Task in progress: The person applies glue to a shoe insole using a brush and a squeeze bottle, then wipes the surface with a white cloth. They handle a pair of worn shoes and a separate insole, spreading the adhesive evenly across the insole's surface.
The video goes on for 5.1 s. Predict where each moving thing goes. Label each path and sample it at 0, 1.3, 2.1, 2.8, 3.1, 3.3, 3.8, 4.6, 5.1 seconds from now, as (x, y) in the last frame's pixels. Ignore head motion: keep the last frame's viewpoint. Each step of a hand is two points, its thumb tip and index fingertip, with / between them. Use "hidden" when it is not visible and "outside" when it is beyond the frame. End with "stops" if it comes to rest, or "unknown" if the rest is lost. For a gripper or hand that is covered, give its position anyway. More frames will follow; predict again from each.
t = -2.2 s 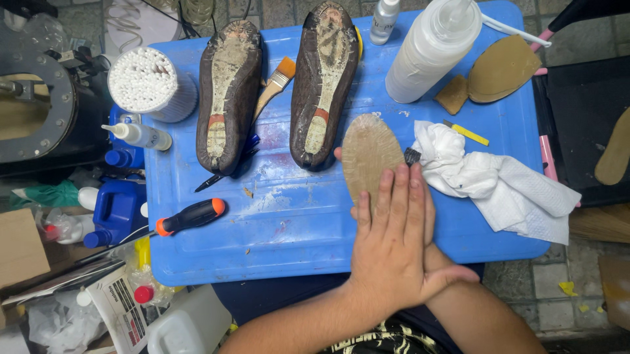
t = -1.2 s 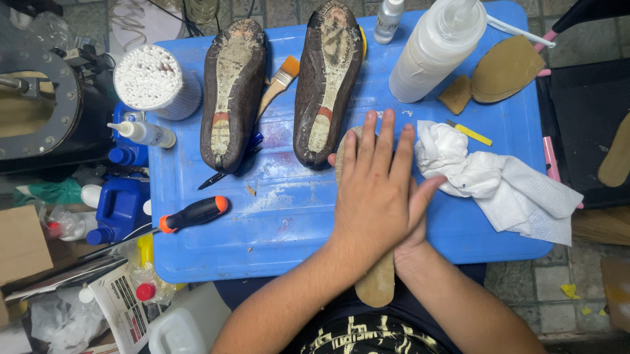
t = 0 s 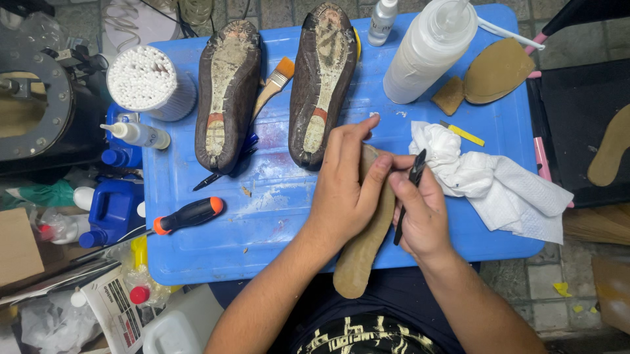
tan shoe insole: (368, 221) (369, 226) (366, 222) (353, 206) (357, 191) (345, 210) (353, 196) stops
black glue brush: (409, 192) (426, 220) (510, 184) (406, 189) (356, 230) (371, 207) (333, 252) (392, 165) (373, 257)
white cloth: (484, 180) (484, 180) (468, 169) (408, 157) (376, 197) (390, 184) (352, 218) (392, 147) (368, 234)
left hand: (386, 159)/(374, 119) (398, 190)/(397, 183) (343, 206)/(342, 183) (350, 243)/(332, 193) (345, 241)/(323, 188) (327, 268)/(301, 205) (315, 278)/(296, 207) (334, 257)/(316, 207) (338, 268)/(318, 207)
right hand: (397, 173)/(388, 160) (420, 216)/(400, 217) (480, 186)/(503, 153) (395, 200)/(383, 160) (361, 237)/(346, 198) (368, 219)/(360, 181) (340, 268)/(323, 229) (380, 176)/(381, 147) (364, 270)/(356, 232)

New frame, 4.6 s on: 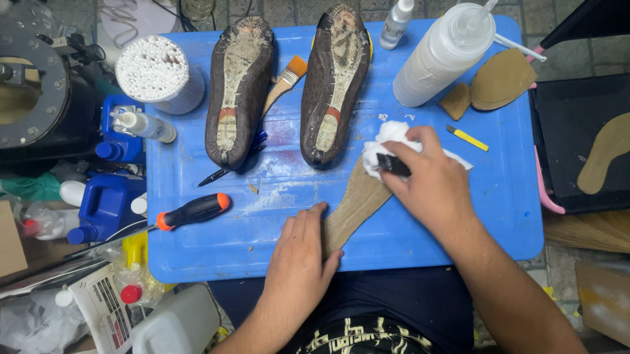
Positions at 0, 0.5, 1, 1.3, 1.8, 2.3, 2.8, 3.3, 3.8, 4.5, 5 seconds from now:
tan shoe insole: (358, 202) (360, 197) (348, 206) (348, 206) (348, 206) (348, 206) (377, 193) (380, 201) (391, 190) stops
black glue brush: (396, 165) (377, 255) (336, 290) (350, 248) (485, 194) (428, 134) (438, 141) (561, 146) (549, 144) (523, 152) (518, 153)
white cloth: (399, 148) (375, 232) (214, 338) outside (133, 316) hidden hidden hidden hidden hidden hidden
large white squeeze bottle: (442, 56) (442, 56) (442, 56) (442, 56) (442, 56) (430, 61) (435, 81) (571, 91) (532, 101) (506, 107) (505, 109)
left hand: (338, 255)/(321, 204) (342, 265)/(325, 204) (255, 333)/(239, 290) outside (137, 315)/(124, 321) (127, 315)/(103, 298) (396, 206)/(370, 166) (410, 180)/(402, 166) (371, 124)/(413, 128) (336, 124)/(410, 130) (334, 124)/(408, 128)
right hand: (384, 176)/(386, 147) (367, 268)/(360, 230) (312, 316)/(307, 285) (322, 264)/(314, 245) (485, 173)/(470, 181) (484, 76)/(392, 88) (481, 76)/(438, 70) (619, 115)/(552, 100) (531, 121)/(550, 85) (487, 129)/(506, 101) (480, 128)/(505, 106)

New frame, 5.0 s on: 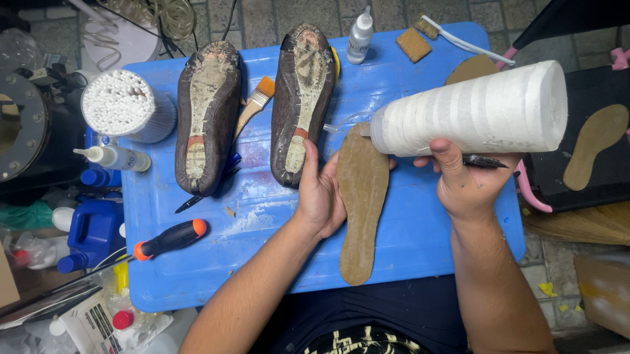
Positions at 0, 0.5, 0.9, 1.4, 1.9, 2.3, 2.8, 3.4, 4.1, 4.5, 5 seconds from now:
tan shoe insole: (362, 203) (362, 202) (361, 201) (360, 199) (361, 198) (360, 197) (358, 198) (357, 199) (351, 216) (344, 230) (344, 232)
black glue brush: (476, 160) (479, 159) (483, 163) (489, 187) (493, 213) (488, 234) (485, 236) (437, 221) (449, 215) (424, 204) (424, 203)
large white squeeze bottle: (470, 113) (472, 111) (477, 116) (481, 144) (482, 171) (471, 194) (462, 202) (445, 171) (456, 124) stops
left hand: (300, 140)/(376, 137) (301, 141)/(375, 138) (300, 139)/(374, 138) (298, 140)/(368, 139) (305, 136)/(375, 137) (305, 136)/(374, 134) (303, 134)/(374, 135) (300, 134)/(372, 135) (333, 145)/(374, 159) (327, 165)/(356, 167) (320, 164)/(359, 170)
right hand: (437, 138)/(462, 113) (438, 136)/(470, 108) (441, 139)/(471, 114) (449, 165)/(481, 138) (450, 193)/(493, 152) (441, 216)/(476, 171) (446, 226)/(453, 189) (489, 166)/(439, 157) (463, 204)/(439, 199) (432, 208)/(436, 187) (418, 210)/(422, 194)

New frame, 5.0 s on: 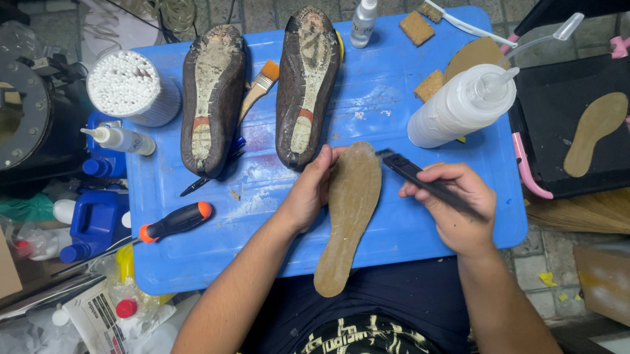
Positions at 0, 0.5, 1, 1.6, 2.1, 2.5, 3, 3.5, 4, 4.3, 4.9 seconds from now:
tan shoe insole: (349, 216) (348, 220) (348, 218) (350, 212) (357, 204) (364, 195) (364, 197) (365, 196) (357, 193) (354, 195) (351, 195)
black glue brush: (429, 184) (415, 156) (438, 149) (422, 164) (447, 165) (458, 168) (458, 175) (442, 187) (447, 194) (443, 193) (440, 189)
left hand: (325, 147)/(363, 155) (326, 150)/(362, 161) (323, 147)/(360, 158) (317, 143)/(356, 148) (315, 144)/(352, 140) (325, 151)/(352, 141) (338, 169)/(353, 144) (339, 193)/(335, 147) (332, 203)/(317, 153) (325, 211)/(306, 158) (319, 214)/(304, 161)
right hand: (424, 191)/(427, 175) (411, 154)/(407, 151) (430, 145)/(428, 148) (422, 161)/(420, 165) (442, 161)/(438, 165) (456, 165)/(450, 168) (457, 173)/(451, 177) (437, 185)/(436, 190) (438, 194)/(437, 198) (434, 192)/(435, 201) (432, 189)/(432, 197)

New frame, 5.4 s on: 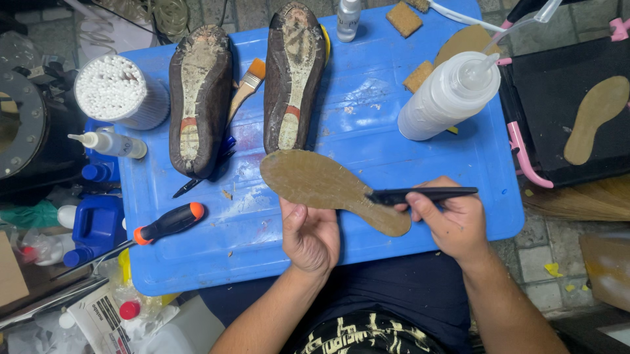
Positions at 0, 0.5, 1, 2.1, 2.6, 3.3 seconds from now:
tan shoe insole: (335, 189) (332, 188) (335, 188) (333, 194) (319, 202) (314, 229)
black glue brush: (421, 195) (438, 196) (467, 209) (466, 196) (383, 228) (352, 218)
left hand: (300, 209)/(294, 165) (292, 206)/(288, 166) (276, 205)/(294, 161) (268, 209)/(283, 153) (241, 232)/(254, 170) (235, 201)/(329, 189)
right hand: (417, 197)/(415, 198) (433, 198)/(432, 198) (457, 213)/(449, 202) (446, 202)/(448, 185) (362, 250)/(391, 221) (356, 218)/(363, 206)

